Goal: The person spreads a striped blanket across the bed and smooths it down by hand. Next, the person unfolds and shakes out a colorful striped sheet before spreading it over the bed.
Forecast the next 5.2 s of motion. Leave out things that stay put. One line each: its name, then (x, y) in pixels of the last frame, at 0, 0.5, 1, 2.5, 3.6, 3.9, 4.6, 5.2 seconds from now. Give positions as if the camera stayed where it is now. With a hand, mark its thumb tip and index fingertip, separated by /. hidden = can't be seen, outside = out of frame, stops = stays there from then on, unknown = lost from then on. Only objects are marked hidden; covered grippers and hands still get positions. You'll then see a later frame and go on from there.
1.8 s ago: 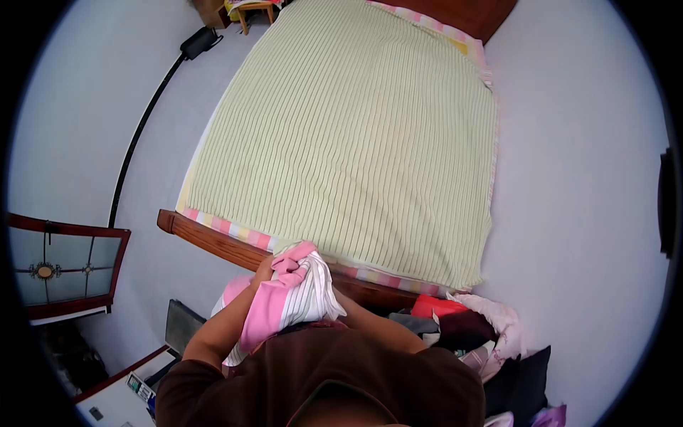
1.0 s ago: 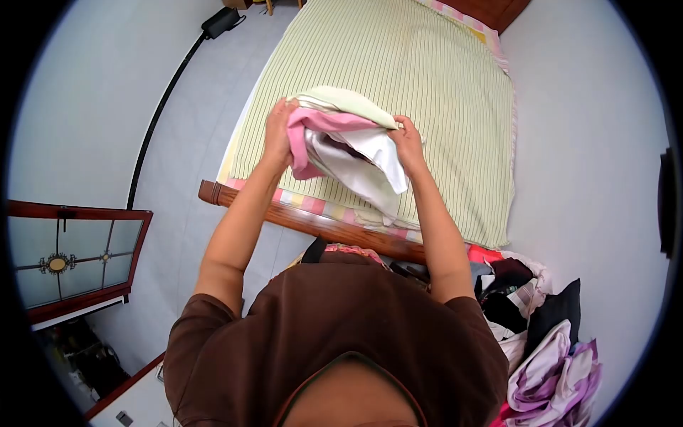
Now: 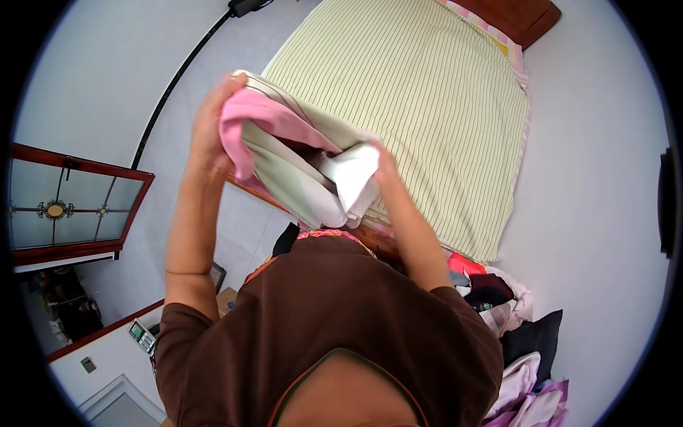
pink, green and white striped sheet: (301, 152) (298, 103) (304, 104) (297, 102) (301, 109) (296, 106) (280, 89) (301, 141)
left hand: (241, 75)/(248, 80) (117, 41)/(125, 34) (287, 112)/(294, 105) (308, 127)/(313, 134) (306, 145)/(305, 154) (298, 130)/(300, 139) (147, 79)/(152, 75) (207, 67)/(215, 69)
right hand: (376, 140)/(371, 140) (572, 98)/(571, 90) (361, 106)/(365, 94) (327, 115)/(336, 107) (315, 144)/(320, 145) (346, 132)/(345, 133) (544, 112)/(543, 105) (515, 139)/(520, 138)

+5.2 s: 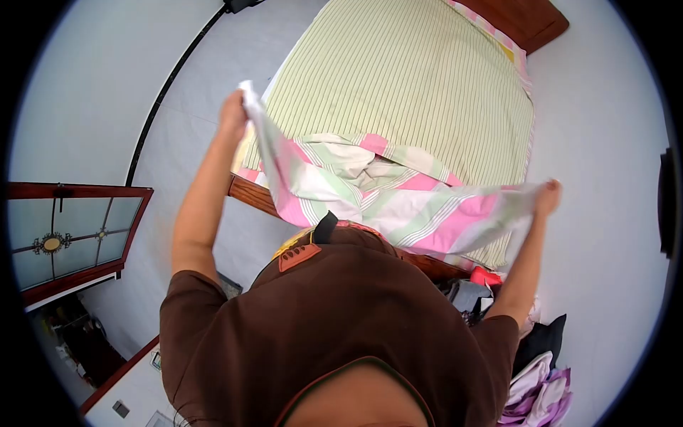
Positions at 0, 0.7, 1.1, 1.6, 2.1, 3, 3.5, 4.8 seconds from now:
pink, green and white striped sheet: (371, 192) (382, 195) (371, 196) (374, 193) (374, 192) (413, 191) (383, 192) (386, 177)
left hand: (240, 91)/(249, 94) (357, 129)/(358, 137) (360, 158)/(364, 148) (352, 165)/(352, 166) (353, 165)/(356, 164) (356, 173)/(355, 170) (358, 173)/(356, 174) (354, 179)/(359, 177)
right hand: (548, 184)/(551, 182) (359, 155)/(360, 152) (386, 147)/(382, 147) (402, 142)/(398, 142) (405, 140)/(401, 140) (404, 146)/(401, 147) (412, 149)/(409, 150) (360, 181)/(358, 183)

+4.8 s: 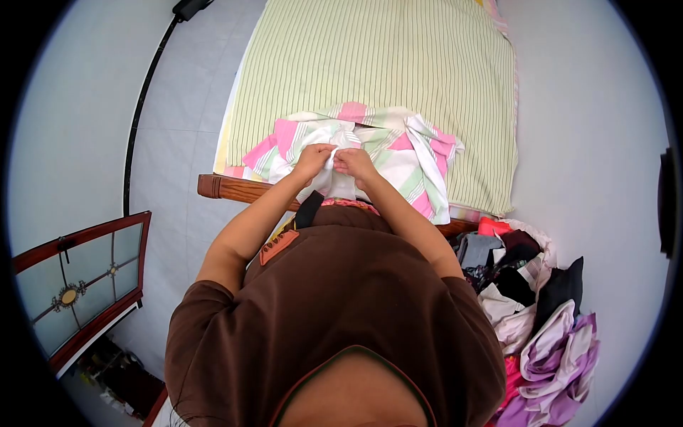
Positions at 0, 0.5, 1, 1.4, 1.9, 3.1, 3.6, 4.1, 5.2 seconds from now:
pink, green and white striped sheet: (363, 144) (362, 147) (364, 148) (364, 147) (363, 147) (371, 152) (368, 154) (372, 82) (353, 160)
left hand: (330, 153)/(336, 150) (336, 160)/(340, 157) (338, 161)/(338, 161) (337, 159)/(337, 161) (336, 167)/(331, 172) (328, 130)/(338, 129) (306, 150)/(298, 130) (124, 25)/(126, 20) (220, 145)/(225, 144)
right hand: (337, 154)/(335, 156) (340, 159)/(339, 162) (343, 159)/(341, 163) (342, 160)/(339, 162) (338, 168)/(337, 172) (337, 162)/(326, 161) (427, 123)/(416, 117) (620, 86)/(613, 74) (542, 216)/(545, 213)

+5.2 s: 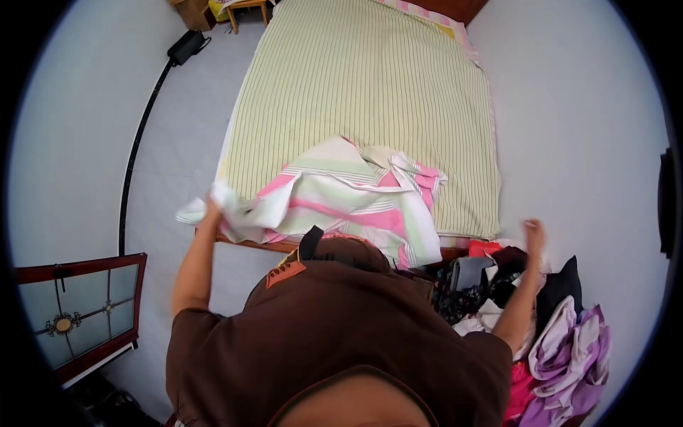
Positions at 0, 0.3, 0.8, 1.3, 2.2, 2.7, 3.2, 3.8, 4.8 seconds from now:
pink, green and white striped sheet: (344, 199) (348, 183) (387, 177) (414, 150) (422, 205) (440, 223) (474, 190) (458, 133) (318, 161)
left hand: (220, 187)/(224, 186) (384, 187)/(389, 171) (357, 192)/(353, 161) (302, 81)/(303, 75) (399, 181)/(404, 154) (378, 187)/(377, 183) (375, 43)/(372, 32) (333, 60)/(350, 44) (364, 179)/(366, 162)
right hand: (525, 225)/(528, 221) (354, 215)/(362, 182) (461, 136)/(451, 122) (612, 158)/(605, 137) (431, 159)/(435, 148) (495, 238)/(510, 220) (546, 236)/(550, 229) (594, 187)/(600, 184) (385, 195)/(384, 183)

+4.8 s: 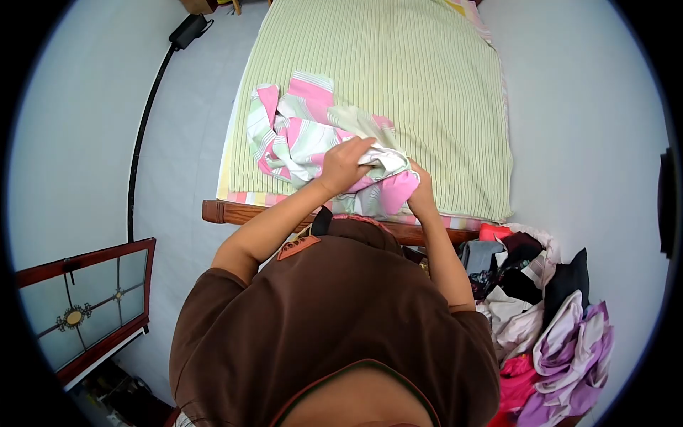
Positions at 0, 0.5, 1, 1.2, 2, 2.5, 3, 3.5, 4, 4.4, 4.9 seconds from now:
pink, green and white striped sheet: (322, 141) (365, 164) (363, 95) (359, 107) (328, 178) (332, 166) hidden outside (411, 77) (404, 93) (386, 112)
left hand: (372, 160)/(373, 142) (324, 143)/(328, 132) outside (252, 90)/(262, 58) (198, 277)/(194, 277) (245, 205)/(240, 204) unknown
right hand: (394, 177)/(393, 164) (471, 189)/(478, 174) (534, 116)/(531, 107) (532, 147)/(531, 141) (431, 287)/(438, 295) (432, 189)/(425, 196) unknown

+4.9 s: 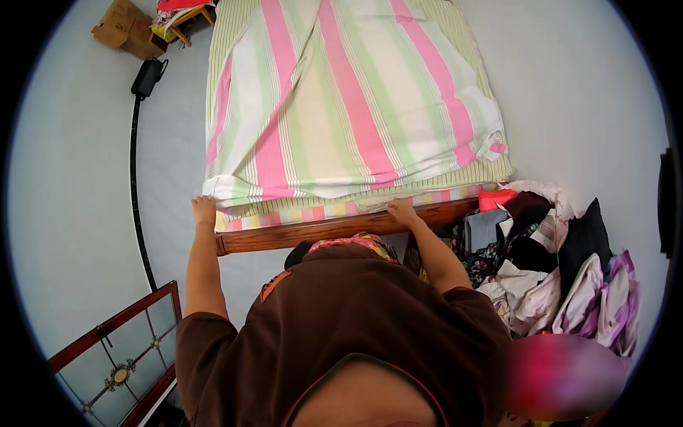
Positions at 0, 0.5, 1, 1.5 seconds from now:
pink, green and white striped sheet: (341, 107) (338, 118) (346, 111) (380, 93)
left hand: (211, 204)/(211, 203) (200, 216)/(197, 216) (272, 205)/(270, 200) (336, 227)/(332, 224)
right hand: (388, 209)/(389, 207) (389, 219)/(391, 216) (392, 222)/(393, 219) (461, 160)/(462, 160)

